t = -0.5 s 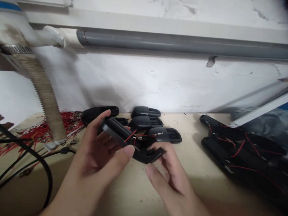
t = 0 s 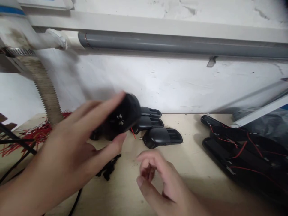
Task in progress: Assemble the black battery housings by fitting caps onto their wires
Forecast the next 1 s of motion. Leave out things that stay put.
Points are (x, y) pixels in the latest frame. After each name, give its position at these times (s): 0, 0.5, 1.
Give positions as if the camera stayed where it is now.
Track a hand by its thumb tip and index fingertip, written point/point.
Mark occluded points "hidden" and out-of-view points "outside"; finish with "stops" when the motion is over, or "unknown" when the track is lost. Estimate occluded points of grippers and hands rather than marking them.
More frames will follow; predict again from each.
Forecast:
black battery housing with wires: (125, 141) (119, 139) (115, 139)
right hand: (142, 179)/(137, 165) (139, 199)/(129, 203) (135, 206)/(127, 206)

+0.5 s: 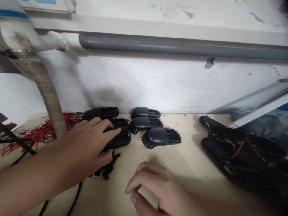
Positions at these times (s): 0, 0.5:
right hand: (138, 198)/(128, 202) (133, 205)/(126, 205)

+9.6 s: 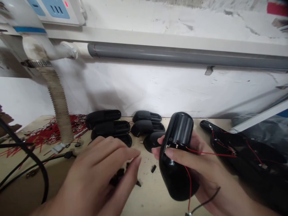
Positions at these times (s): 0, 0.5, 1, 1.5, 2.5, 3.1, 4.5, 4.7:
black battery housing with wires: (177, 155) (175, 164) (177, 162) (175, 165) (175, 166) (173, 170) (169, 169) (169, 170)
small black plastic cap: (153, 169) (154, 169) (155, 169) (153, 156) (154, 148) (158, 162) stops
right hand: (166, 148)/(165, 136) (168, 161)/(166, 147) (170, 159)/(171, 145) (168, 158)/(166, 144) (167, 162)/(166, 144) (164, 166)/(166, 145) (161, 163)/(165, 143) (160, 163)/(165, 142)

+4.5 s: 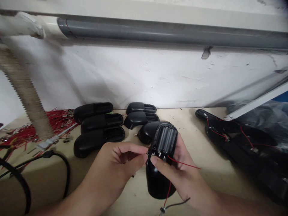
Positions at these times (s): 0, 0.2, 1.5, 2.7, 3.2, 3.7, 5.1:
black battery housing with wires: (162, 160) (161, 160) (161, 161) (163, 165) (166, 174) (160, 175) (164, 172)
left hand: (154, 156)/(155, 156) (152, 156)/(155, 155) (152, 155)/(148, 152) (154, 161)/(148, 161) (176, 197)/(176, 170) (165, 199)/(166, 171) (174, 195)/(174, 173)
right hand: (153, 154)/(158, 133) (152, 154)/(158, 133) (151, 156)/(156, 134) (153, 166)/(156, 138) (170, 190)/(155, 139) (163, 187)/(147, 139) outside/(137, 149)

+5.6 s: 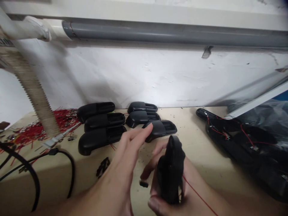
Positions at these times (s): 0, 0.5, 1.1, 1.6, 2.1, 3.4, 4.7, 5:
black battery housing with wires: (164, 176) (163, 183) (166, 161) (163, 152) (167, 159) (158, 153) (160, 149) (162, 150)
left hand: outside/(150, 128) outside/(160, 152) outside/(167, 145) (160, 179)/(160, 134) (159, 189)/(165, 138) (150, 166)/(151, 141) (152, 169)/(153, 142) (153, 173)/(155, 146)

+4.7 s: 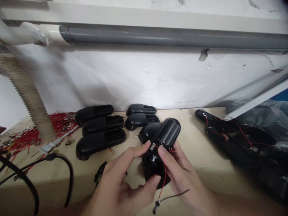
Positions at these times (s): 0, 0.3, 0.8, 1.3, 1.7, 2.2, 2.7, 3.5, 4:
black battery housing with wires: (160, 152) (161, 153) (156, 149) (151, 134) (177, 108) (180, 111) (176, 111) stops
black battery housing with wires: (224, 142) (224, 142) (224, 142) (224, 142) (224, 142) (224, 142) (224, 142) (216, 151) (201, 101)
left hand: (151, 173)/(152, 146) (153, 178)/(154, 150) (149, 161)/(148, 139) (139, 126)/(142, 122) (176, 113)/(183, 101) (183, 117)/(187, 107) (211, 132)/(207, 133) (207, 133)/(204, 127) (175, 105)/(178, 103)
right hand: (161, 149)/(159, 131) (159, 149)/(160, 124) (163, 147)/(156, 142) (165, 140)/(164, 138) (153, 165)/(150, 170) (149, 175)/(146, 174) (150, 178)/(147, 178) (149, 177)/(146, 179) (173, 140)/(168, 138)

